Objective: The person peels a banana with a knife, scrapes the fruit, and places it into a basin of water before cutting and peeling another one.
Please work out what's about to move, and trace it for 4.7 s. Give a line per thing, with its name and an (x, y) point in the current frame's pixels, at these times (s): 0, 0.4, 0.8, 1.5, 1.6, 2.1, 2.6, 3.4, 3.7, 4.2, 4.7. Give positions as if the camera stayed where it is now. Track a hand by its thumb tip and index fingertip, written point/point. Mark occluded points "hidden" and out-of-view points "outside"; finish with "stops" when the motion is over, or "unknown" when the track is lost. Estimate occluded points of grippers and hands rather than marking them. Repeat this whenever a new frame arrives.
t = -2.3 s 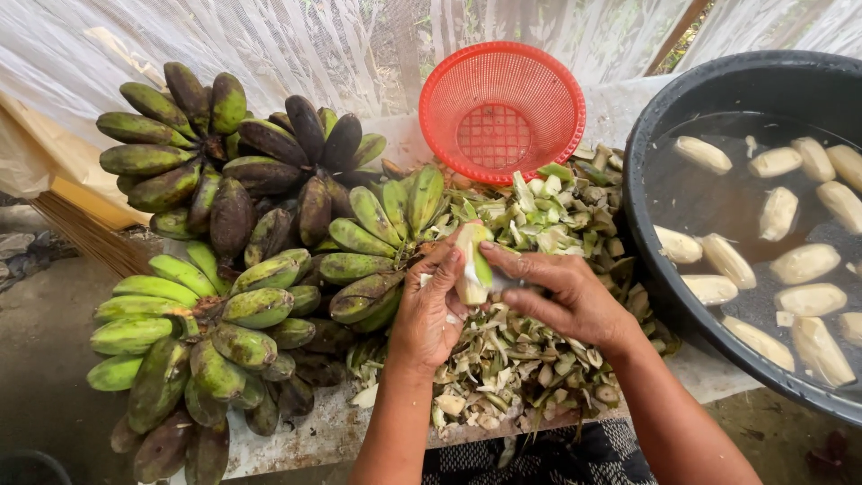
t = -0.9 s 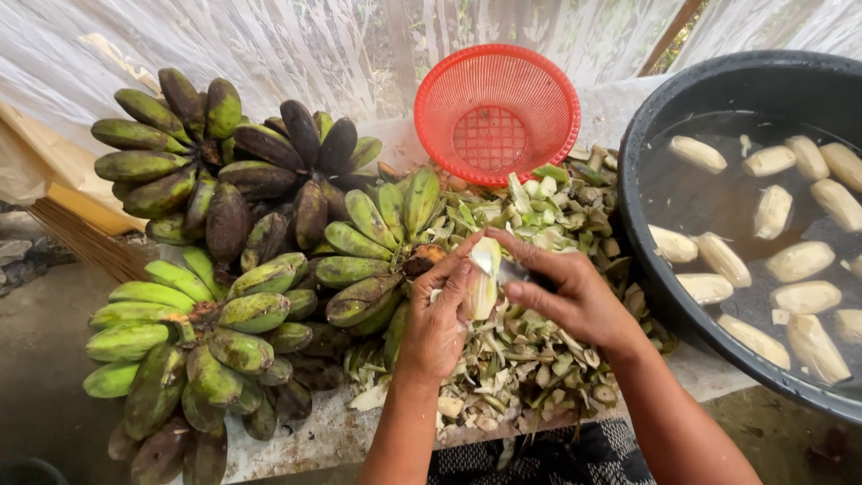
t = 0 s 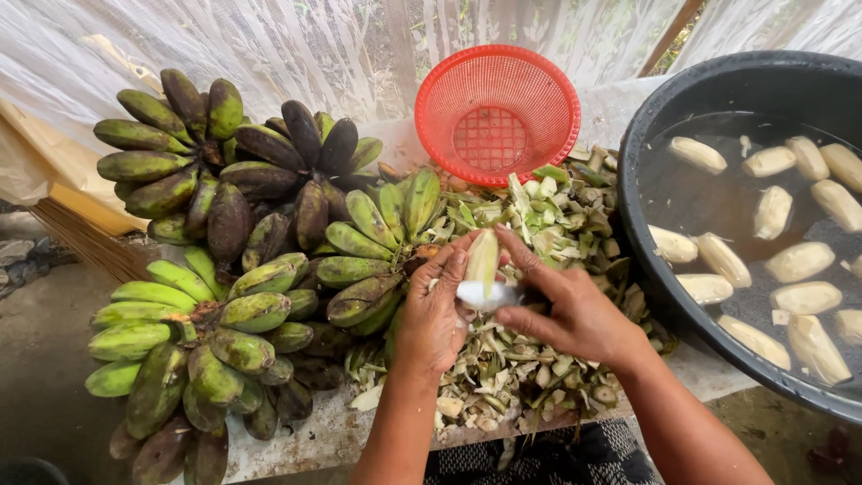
small banana, peeled pale: (482, 267) (477, 265) (482, 256) (476, 255) (469, 255) (480, 256) (482, 267) (476, 272) (480, 266) (483, 277) (488, 279)
steel kitchen knife: (519, 298) (569, 287) (514, 314) (550, 285) (539, 276) (524, 299) (527, 284) (531, 277) (528, 280) (535, 275) (542, 274)
left hand: (457, 253)/(485, 232) (450, 249)/(485, 228) (459, 249)/(477, 214) (461, 253)/(465, 215) (451, 249)/(465, 213) (467, 262)/(473, 216) (466, 264)/(472, 220) (462, 266)/(472, 231) (469, 268)/(475, 232) (474, 278)/(476, 240) (462, 264)/(481, 243)
right hand: (499, 320)/(504, 225) (560, 226)/(510, 220) (494, 327)/(502, 236) (531, 278)/(526, 226) (530, 287)/(519, 232) (504, 323)/(490, 238) (514, 297)/(495, 248) (507, 286)/(493, 238) (517, 297)/(508, 226) (512, 283)/(501, 238) (530, 272)/(509, 234)

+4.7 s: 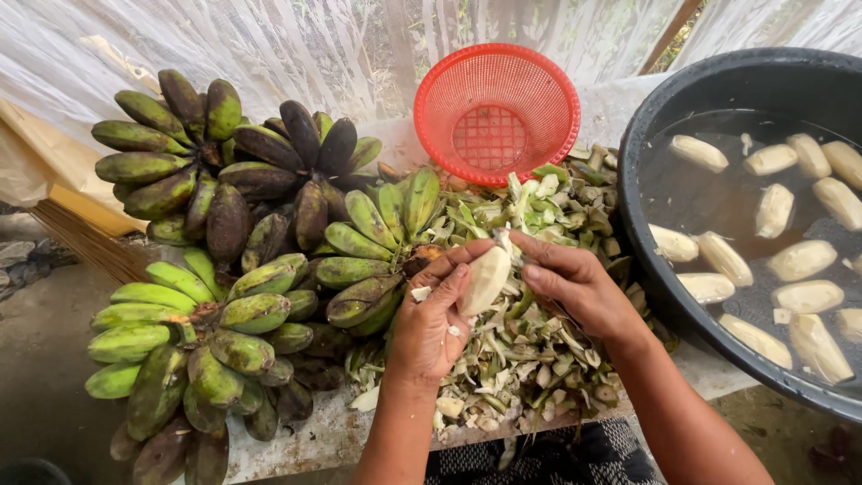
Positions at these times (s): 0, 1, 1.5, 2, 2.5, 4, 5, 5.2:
small banana, peeled pale: (485, 280) (482, 271) (486, 241) (482, 242) (486, 241) (499, 243) (496, 250) (495, 250)
steel kitchen knife: (539, 275) (561, 266) (540, 225) (540, 229) (531, 236) (544, 235) (542, 239) (542, 246)
left hand: (458, 265)/(478, 244) (453, 256)/(488, 233) (467, 223)/(490, 204) (462, 220)/(493, 204) (465, 221)/(496, 204) (478, 232)/(497, 203) stops
right hand: (527, 273)/(506, 235) (542, 250)/(528, 213) (530, 234)/(536, 245) (530, 243)/(529, 253) (519, 256)/(529, 261) (539, 245)/(545, 264) (535, 247)/(545, 274) (537, 254)/(544, 279)

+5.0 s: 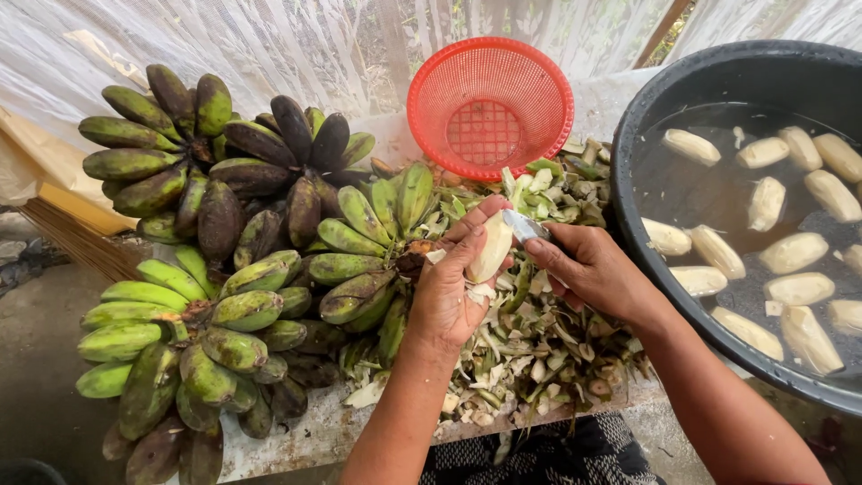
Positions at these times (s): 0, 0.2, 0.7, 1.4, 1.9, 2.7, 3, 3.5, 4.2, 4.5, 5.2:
steel kitchen knife: (536, 234) (536, 242) (510, 286) (514, 279) (504, 280) (511, 278) (538, 233) (536, 231) (533, 234) (498, 292) (513, 272)
left hand: (474, 229)/(492, 201) (474, 230)/(492, 201) (482, 229)/(501, 205) (471, 226)/(492, 202) (470, 224)/(488, 204) (468, 226)/(486, 203) (471, 224)/(490, 193) (478, 231)/(489, 199) (480, 229)/(494, 200) (478, 225)/(484, 200) (458, 216)/(480, 193)
right hand: (529, 243)/(540, 270) (531, 250)/(538, 275) (518, 279)/(514, 295) (503, 291)/(514, 294) (500, 292)/(508, 279) (514, 288)/(536, 282) (525, 243)/(540, 266) (530, 242)/(533, 260) (529, 248)/(538, 265) (500, 303)/(518, 308) (504, 280)/(524, 283)

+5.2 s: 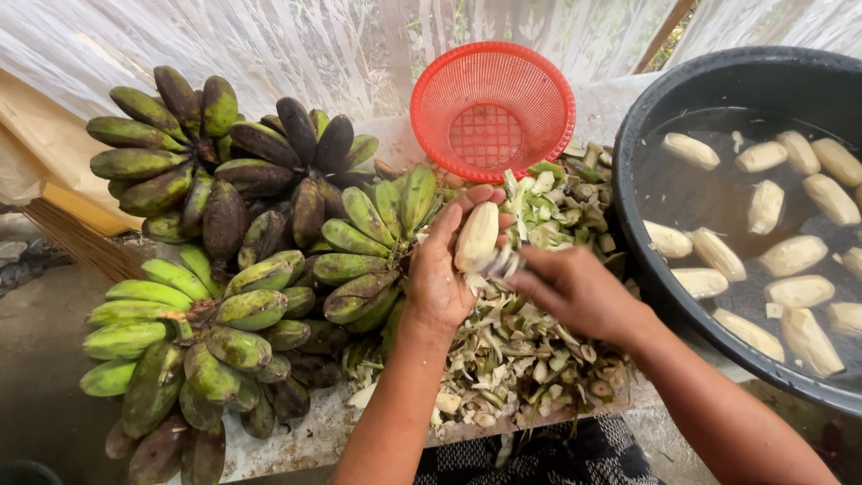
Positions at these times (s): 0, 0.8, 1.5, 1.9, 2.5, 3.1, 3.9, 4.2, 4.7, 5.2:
steel kitchen knife: (515, 267) (506, 247) (513, 261) (532, 213) (527, 231) (521, 234) (501, 254) (523, 222) (496, 277) (544, 212)
left hand: (460, 210)/(482, 187) (472, 213)/(476, 175) (474, 206)/(473, 172) (467, 211)/(485, 186) (450, 206)/(488, 191) (458, 207)/(450, 164) (460, 210)/(450, 173) (467, 215)/(446, 171) (469, 207)/(448, 167) (459, 210)/(491, 201)
right hand: (505, 274)/(525, 278) (501, 265)/(520, 263) (490, 278)/(514, 277) (516, 223)/(523, 243) (515, 252)/(517, 257) (510, 257)/(522, 266) (491, 277)/(516, 279) (514, 244)/(532, 261) (487, 292)/(509, 287) (538, 218)/(543, 227)

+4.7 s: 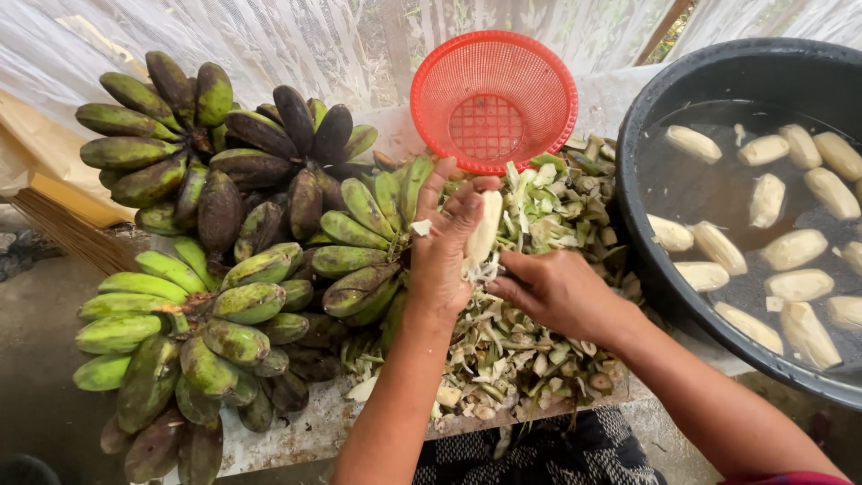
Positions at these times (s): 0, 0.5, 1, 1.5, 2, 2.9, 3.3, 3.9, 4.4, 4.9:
small banana, peeled pale: (483, 226) (491, 231) (465, 212) (473, 223) (749, 145) (835, 220) stops
steel kitchen knife: (501, 273) (550, 208) (567, 298) (548, 279) (753, 247) (388, 165) (386, 270) (580, 228) (539, 210) (517, 215)
green unpeeled banana: (415, 186) (415, 186) (415, 186) (415, 186) (415, 186) hidden hidden (510, 206) (457, 187) (473, 196)
left hand: (476, 202)/(454, 162) (466, 205)/(497, 196) (429, 187)/(471, 183) (435, 191)/(470, 197) (419, 185)/(418, 176) (373, 244)/(371, 218) (383, 244)/(372, 218) (464, 255)/(468, 222) (482, 207)/(463, 154) (492, 215)/(483, 168)
right hand: (492, 288)/(514, 283) (544, 215)/(548, 223) (550, 262)/(523, 238) (520, 301)/(508, 239) (762, 158)/(785, 130) (376, 209)/(390, 172) (347, 286)/(343, 253) (494, 230)/(536, 187) (545, 223)/(529, 171) (522, 234)/(518, 169)

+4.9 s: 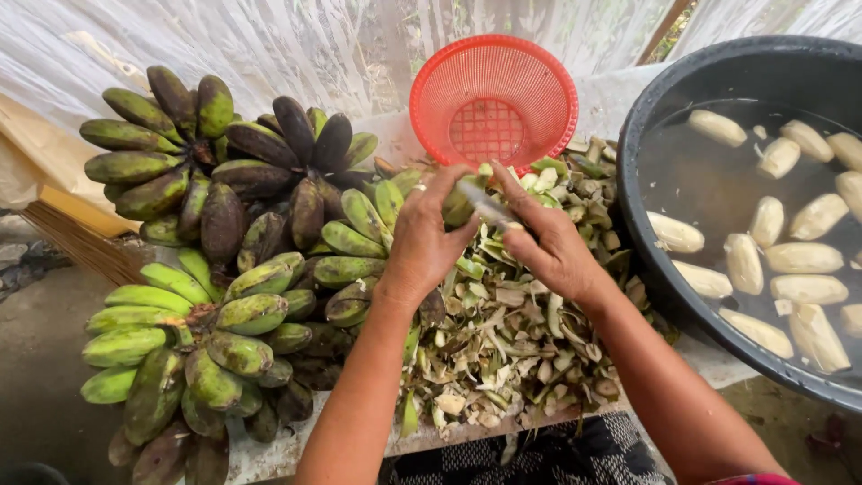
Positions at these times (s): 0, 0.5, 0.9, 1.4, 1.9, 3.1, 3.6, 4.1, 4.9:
steel kitchen knife: (505, 218) (499, 237) (510, 226) (522, 236) (519, 239) (485, 266) (498, 247) (588, 245) (484, 246)
green unpeeled banana: (462, 199) (473, 208) (477, 223) (462, 223) (453, 210) (452, 213) (466, 222) (457, 218) (451, 204)
left hand: (480, 219)/(470, 172) (483, 233)/(472, 189) (487, 242)/(476, 193) (481, 250)/(479, 205) (468, 226)/(474, 203) (419, 221)/(442, 209) (445, 228)/(463, 204) (449, 211)/(460, 174) (404, 181)/(446, 171)
right hand: (510, 238)/(506, 172) (495, 253)/(496, 198) (517, 204)/(500, 205) (539, 201)/(507, 214) (544, 198)/(492, 214) (467, 287)/(490, 196) (494, 268)/(501, 205) (600, 199)/(550, 183) (474, 264)/(467, 196)

